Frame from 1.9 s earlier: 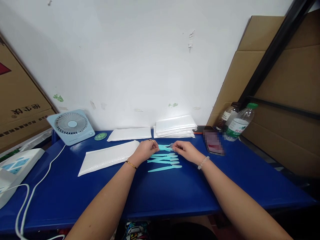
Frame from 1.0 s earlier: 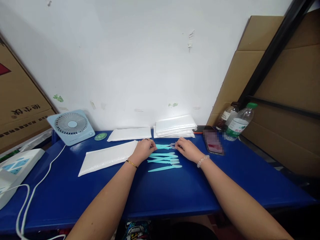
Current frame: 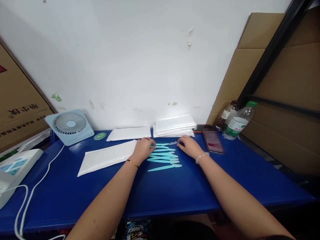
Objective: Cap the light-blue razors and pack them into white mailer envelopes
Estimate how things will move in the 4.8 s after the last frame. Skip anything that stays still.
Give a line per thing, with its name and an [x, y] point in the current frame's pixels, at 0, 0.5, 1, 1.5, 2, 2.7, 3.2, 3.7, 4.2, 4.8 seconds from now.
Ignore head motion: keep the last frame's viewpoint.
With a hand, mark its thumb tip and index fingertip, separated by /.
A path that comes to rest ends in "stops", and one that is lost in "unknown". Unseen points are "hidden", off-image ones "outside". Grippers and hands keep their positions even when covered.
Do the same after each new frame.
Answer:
white padded mailer envelope: [106, 157] [106, 157] [106, 157] [106, 157] [106, 157] [106, 157] [106, 157] [106, 157] [107, 159] [139, 172]
bunch of light-blue razors: [164, 157] [164, 157] [164, 157] [164, 157] [164, 157] [164, 157] [166, 157] [166, 159] [168, 148] [177, 152]
left hand: [154, 147]/[155, 146] [156, 146]/[155, 147] [160, 148]/[158, 147] [154, 145]/[153, 145] [153, 142]/[154, 144] [156, 143]/[156, 144] [163, 168]/[163, 145] [164, 164]/[163, 159] [124, 163]/[124, 147] [147, 176]/[146, 144]
right hand: [179, 144]/[178, 143] [176, 143]/[176, 145] [174, 145]/[173, 146] [177, 143]/[177, 145] [177, 139]/[177, 139] [176, 138]/[175, 141] [170, 153]/[168, 146] [171, 163]/[168, 158] [173, 156]/[173, 154] [184, 161]/[181, 157]

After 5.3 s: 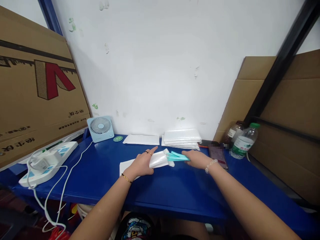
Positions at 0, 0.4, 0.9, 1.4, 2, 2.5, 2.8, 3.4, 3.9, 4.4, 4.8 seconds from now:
white padded mailer envelope: [145, 164] [154, 161] [149, 158] [148, 155] [138, 150] [130, 130] [137, 131] [149, 132] stops
white padded mailer envelope: [182, 135] [182, 135] [182, 135] [182, 135] [182, 135] [182, 135] [182, 135] [173, 138] [157, 150] [142, 136] [132, 130]
bunch of light-blue razors: [178, 157] [173, 153] [179, 145] [159, 136] hidden hidden hidden hidden hidden hidden hidden
bunch of light-blue razors: hidden hidden hidden hidden hidden hidden hidden hidden hidden [164, 159] [158, 162]
left hand: [152, 171]/[158, 147] [163, 170]/[164, 142] [156, 166]/[156, 140] [162, 158]/[145, 132] [157, 145]/[157, 140] [127, 135]/[117, 128] [141, 143]/[134, 138] [153, 143]/[151, 143] [148, 137]/[148, 135] [139, 118]/[139, 115] [141, 122]/[133, 108]
right hand: [187, 162]/[184, 159] [182, 152]/[179, 151] [194, 143]/[192, 143] [170, 140]/[154, 130] [160, 125]/[158, 123] [156, 120]/[160, 127] [158, 132]/[160, 131] [185, 136]/[184, 135] [172, 175]/[172, 151] [165, 167]/[165, 154] [167, 166]/[163, 158]

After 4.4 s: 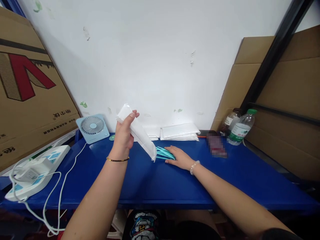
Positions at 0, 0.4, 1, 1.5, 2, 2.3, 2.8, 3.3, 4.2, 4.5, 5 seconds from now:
white padded mailer envelope: [138, 133] [127, 128] [121, 154] stops
bunch of light-blue razors: [164, 153] [158, 158] [167, 161] stops
left hand: [133, 114]/[134, 111] [136, 118]/[126, 103] [160, 151]/[161, 151] [161, 151]/[161, 152] [164, 157]/[162, 157] [162, 151]/[161, 152] [169, 155]/[166, 156] [163, 152]/[162, 150] [169, 151]/[167, 151] [169, 150]/[169, 153] [167, 150]/[165, 151]
right hand: [166, 162]/[164, 148] [168, 161]/[163, 153] [180, 154]/[178, 154] [178, 153]/[178, 153] [180, 157]/[179, 157] [179, 153]/[180, 154] [179, 161]/[181, 160] [182, 151]/[181, 150] [183, 164]/[184, 162] [179, 153]/[180, 153] [174, 164]/[176, 162]

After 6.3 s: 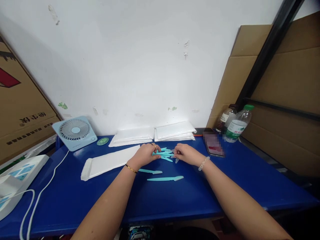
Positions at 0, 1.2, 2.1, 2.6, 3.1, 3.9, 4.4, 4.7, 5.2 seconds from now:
light-blue razor: [166, 179] [166, 179] [154, 164] [154, 164] [153, 166] hidden hidden hidden hidden
light-blue razor: hidden hidden [164, 147] [164, 147] [166, 151] [164, 173] stops
clear plastic razor cap: hidden hidden [176, 145] [175, 142] [171, 149] hidden hidden hidden hidden
left hand: [160, 155]/[160, 154] [161, 160]/[159, 155] [162, 150]/[161, 156] [162, 150]/[162, 156] [165, 153]/[162, 159] [156, 158]/[153, 160] [158, 157]/[158, 159] [163, 164]/[161, 164] [156, 156]/[155, 158]
right hand: [175, 156]/[177, 157] [175, 163]/[176, 159] [180, 144]/[178, 142] [179, 142]/[177, 141] [172, 146]/[173, 149] [177, 158]/[178, 159] [175, 152]/[173, 153] [175, 161]/[174, 161] [181, 157]/[180, 158]

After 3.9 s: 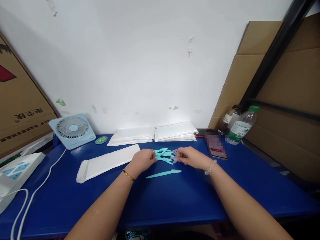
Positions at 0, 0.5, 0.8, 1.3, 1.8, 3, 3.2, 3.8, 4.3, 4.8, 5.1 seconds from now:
left hand: [156, 159]/[153, 161] [158, 158]/[158, 160] [164, 166]/[161, 166] [156, 157]/[155, 158] [159, 153]/[156, 153] [159, 155]/[158, 155] [159, 155]/[158, 155] [161, 156]/[160, 156] [157, 156]/[156, 153] [155, 148]/[156, 151] [156, 147]/[155, 151]
right hand: [179, 159]/[179, 161] [176, 154]/[174, 154] [176, 163]/[175, 163] [182, 158]/[181, 159] [181, 140]/[181, 145] [178, 153]/[177, 155] [176, 153]/[174, 155] [174, 155]/[173, 156] [178, 158]/[175, 158] [179, 148]/[175, 147] [180, 141]/[180, 144]

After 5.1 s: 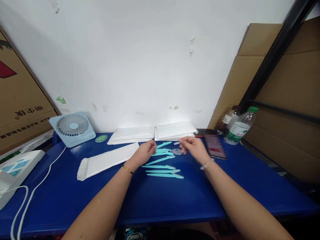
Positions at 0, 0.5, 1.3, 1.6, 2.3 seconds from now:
left hand: [156, 146]/[155, 150] [157, 147]/[157, 151] [156, 155]/[156, 154] [155, 154]/[154, 154] [156, 152]/[155, 153]
right hand: [180, 140]/[180, 144] [178, 140]/[180, 145] [178, 154]/[178, 154] [178, 151]/[179, 151] [176, 152]/[176, 152]

